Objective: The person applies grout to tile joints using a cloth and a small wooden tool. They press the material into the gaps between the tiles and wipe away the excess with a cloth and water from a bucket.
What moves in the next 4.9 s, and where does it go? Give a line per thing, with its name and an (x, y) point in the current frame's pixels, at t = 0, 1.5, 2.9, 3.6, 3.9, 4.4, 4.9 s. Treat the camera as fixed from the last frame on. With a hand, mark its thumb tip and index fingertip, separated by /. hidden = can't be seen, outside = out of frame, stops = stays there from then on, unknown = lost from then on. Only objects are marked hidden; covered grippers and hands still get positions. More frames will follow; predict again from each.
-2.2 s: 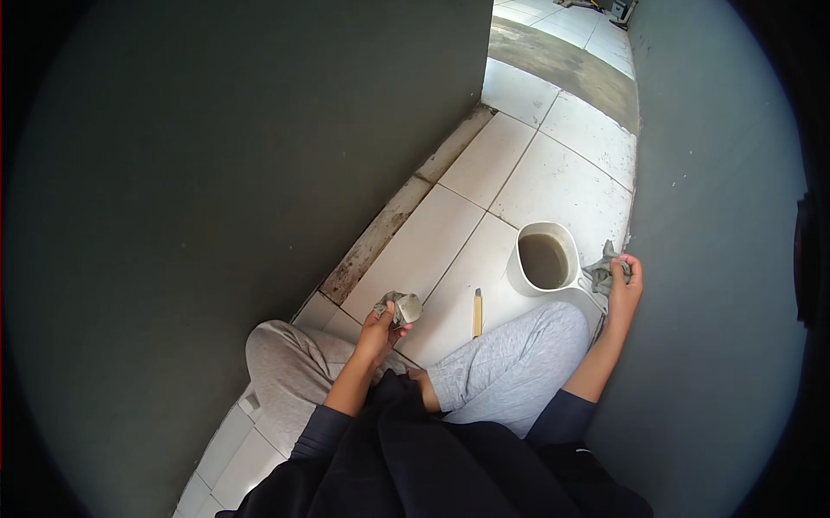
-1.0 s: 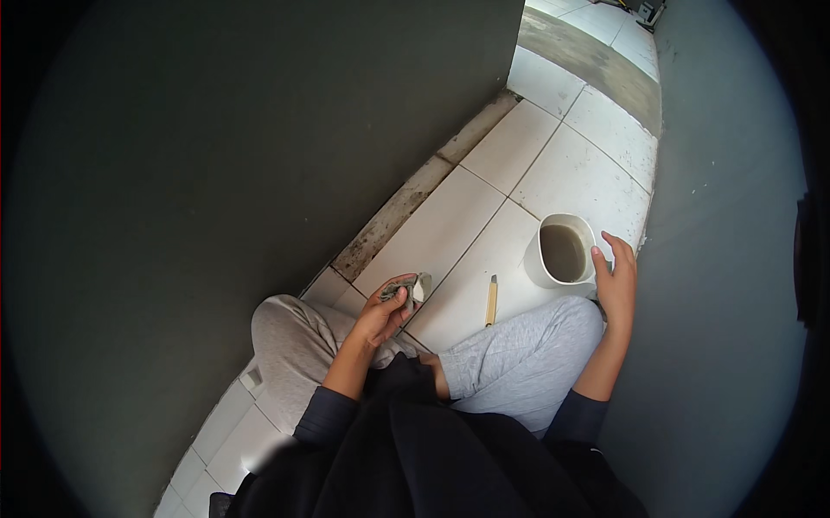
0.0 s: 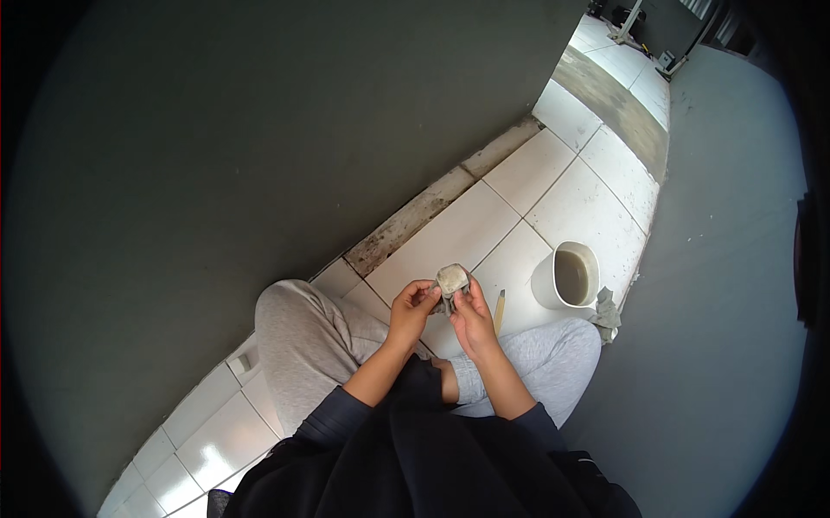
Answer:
cloth-wrapped pale scrubbing block: (450, 284) (476, 285) (463, 291) (468, 285) (464, 289) (447, 305) (427, 328)
left hand: (437, 289)/(438, 284) (422, 278)/(425, 279) (412, 274)/(418, 272) stops
right hand: (456, 292)/(457, 269) (473, 294)/(476, 279) (459, 298)/(464, 287) (461, 295)/(465, 284) (459, 296)/(466, 286) (445, 313)/(450, 301) (426, 336)/(428, 322)

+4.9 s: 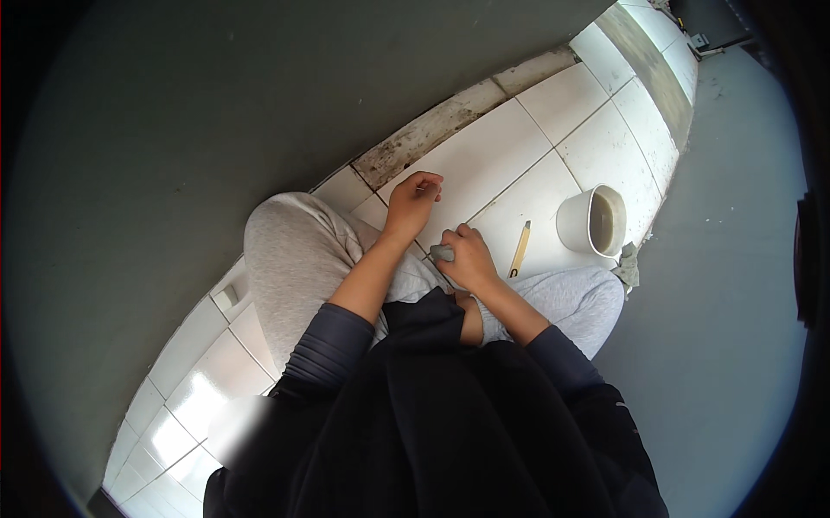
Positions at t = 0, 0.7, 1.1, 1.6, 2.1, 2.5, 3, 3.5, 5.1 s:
cloth-wrapped pale scrubbing block: (444, 253) (465, 228) (500, 199) (507, 192) (517, 183) (534, 175) (512, 187) (532, 173) (510, 189)
right hand: (442, 261)/(446, 246) (461, 237)/(468, 224) (495, 208)/(502, 196) (504, 199)/(510, 189) (513, 190)/(519, 179) (529, 182)/(535, 173) (508, 193)/(513, 181) (522, 182)/(530, 171) (513, 190)/(519, 178)

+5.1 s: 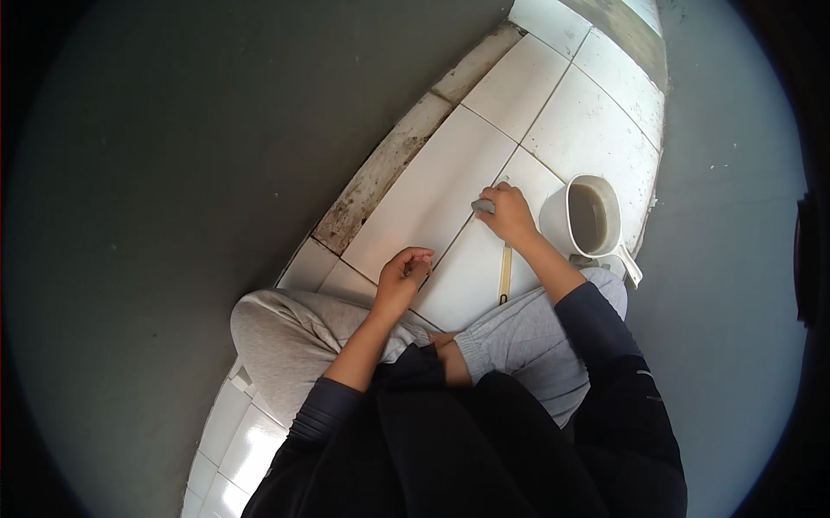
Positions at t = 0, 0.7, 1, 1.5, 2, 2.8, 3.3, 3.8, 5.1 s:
cloth-wrapped pale scrubbing block: (484, 206) (494, 193) (471, 222) (478, 220) (445, 266) (450, 266) (473, 219) (506, 177) (503, 172)
left hand: (428, 259)/(433, 253) (428, 258)/(434, 253) (421, 251)/(427, 246) (406, 241)/(408, 229) (406, 239)/(408, 228) (403, 235)/(406, 223) (405, 238)/(409, 226) (436, 264)/(443, 256) (439, 273)/(446, 271)
right hand: (487, 206)/(491, 191) (487, 206)/(491, 191) (472, 227)/(475, 211) (471, 235)/(475, 219) (447, 271)/(450, 254) (439, 282)/(444, 263) (467, 235)/(475, 220) (500, 186)/(508, 173) (504, 178)/(508, 165)

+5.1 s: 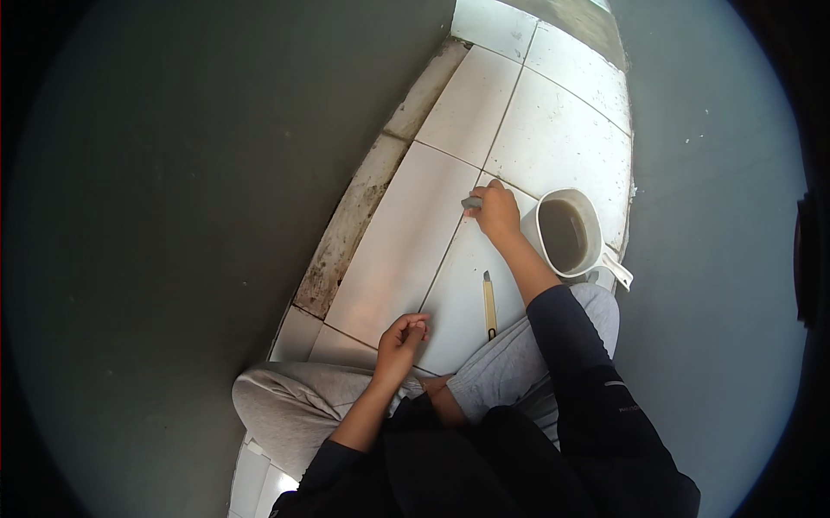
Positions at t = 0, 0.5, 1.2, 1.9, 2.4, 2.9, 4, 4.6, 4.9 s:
cloth-wrapped pale scrubbing block: (472, 202) (486, 174) (470, 203) (472, 196) (469, 197) (473, 192) (467, 214) (472, 214) (447, 266)
right hand: (474, 208)/(476, 194) (484, 185)/(489, 169) (471, 212)/(471, 197) (475, 202)/(477, 187) (473, 198)/(475, 187) (473, 198)/(474, 187) (466, 223)/(471, 208) (463, 231)/(470, 217) (447, 272)/(451, 257)

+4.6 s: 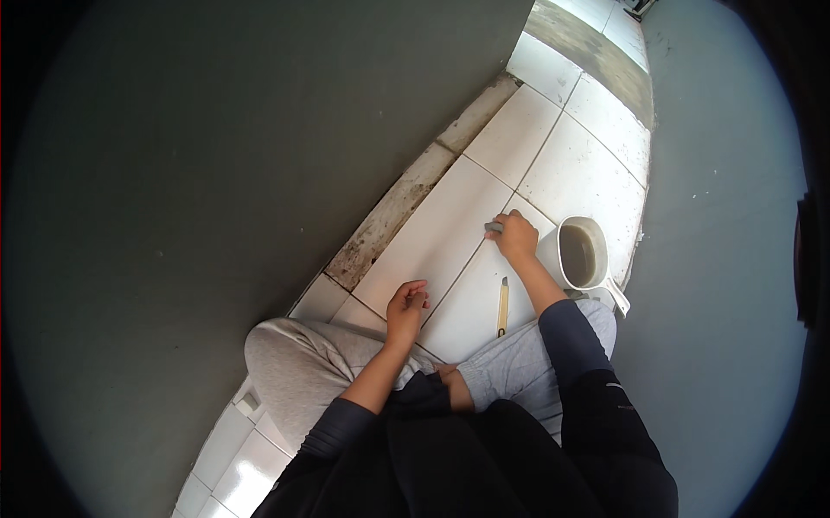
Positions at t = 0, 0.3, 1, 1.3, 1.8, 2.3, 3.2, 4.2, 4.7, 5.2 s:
cloth-wrapped pale scrubbing block: (494, 227) (465, 268) (450, 285) (462, 274) (444, 298) (431, 312) (505, 196) (434, 298) (467, 289) (476, 302)
left hand: (419, 289)/(424, 281) (383, 277)/(399, 271) (373, 272)/(389, 265) (378, 271)/(394, 264) (385, 269)/(400, 262) (389, 271)/(406, 267) (392, 280)/(409, 278) (380, 272)/(397, 268) (402, 289)/(417, 279) (494, 324)/(484, 286)
right hand: (484, 240)/(492, 229) (464, 273)/(470, 261) (449, 293)/(455, 278) (454, 288)/(462, 273) (442, 311)/(448, 295) (434, 319)/(440, 304) (507, 205)/(512, 194) (437, 301)/(442, 291) (481, 279)/(465, 276) (491, 299)/(472, 286)

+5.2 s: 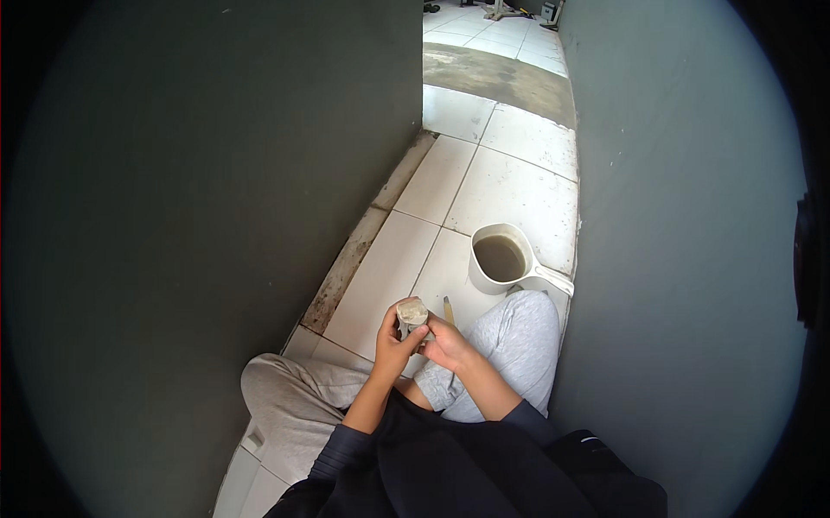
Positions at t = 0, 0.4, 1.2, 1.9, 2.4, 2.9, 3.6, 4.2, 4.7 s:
cloth-wrapped pale scrubbing block: (412, 315) (392, 330) (355, 328) (311, 320) (317, 318) (320, 325) (342, 328) stops
crumpled grey rag: (515, 290) (515, 290) (567, 307) (371, 353) (375, 357) (393, 324) (412, 282) (424, 258) (434, 240)
left hand: (427, 327)/(414, 300) (405, 337)/(398, 319) (366, 332)/(360, 315) (316, 317)/(314, 308) (324, 319)/(322, 308) (327, 327)/(325, 313) (350, 330)/(349, 318) stops
right hand: (426, 310)/(410, 305) (546, 282)/(538, 289) (567, 311)/(570, 299) (392, 363)/(376, 353) (392, 365)/(387, 366) (404, 336)/(402, 335) (424, 293)/(421, 292) (437, 268)/(434, 265) (449, 246)/(444, 246)

